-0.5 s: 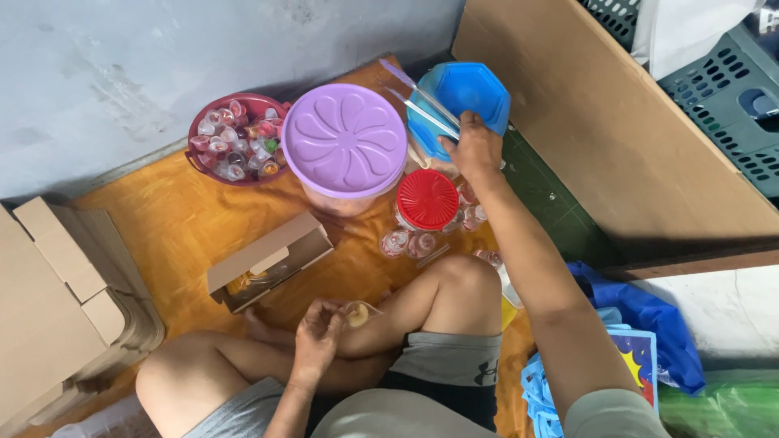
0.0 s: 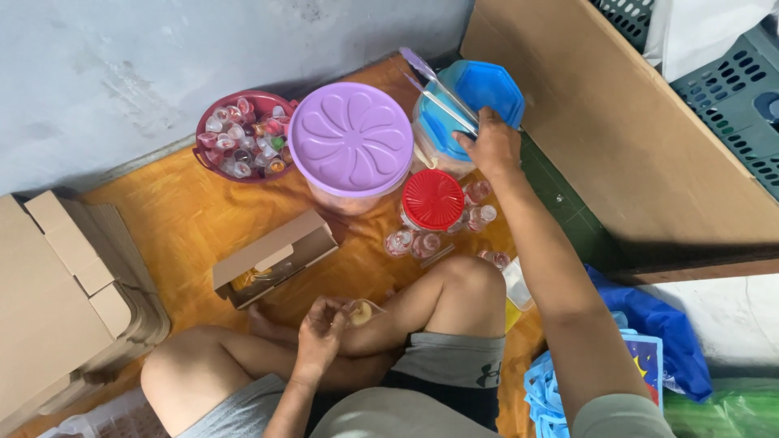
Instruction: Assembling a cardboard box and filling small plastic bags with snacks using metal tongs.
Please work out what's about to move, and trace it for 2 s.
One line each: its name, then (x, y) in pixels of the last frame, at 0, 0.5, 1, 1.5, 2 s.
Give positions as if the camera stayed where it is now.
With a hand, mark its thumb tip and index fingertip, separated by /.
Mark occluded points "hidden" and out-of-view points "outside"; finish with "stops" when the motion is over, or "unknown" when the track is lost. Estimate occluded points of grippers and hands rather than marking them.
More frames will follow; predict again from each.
metal tongs with purple tips: (443, 97) (439, 99) (489, 62) (499, 69) (486, 79)
small clear plastic snack bag: (359, 313) (361, 312) (358, 316) (357, 310) (343, 295)
left hand: (347, 312)/(342, 316) (347, 312)/(343, 314) (345, 315)/(342, 318) (343, 311)/(336, 312) (325, 300)/(321, 302)
right hand: (456, 135)/(481, 118) (455, 139)/(477, 123) (492, 100)/(517, 90) (495, 101)/(520, 100) (489, 114)/(520, 100)

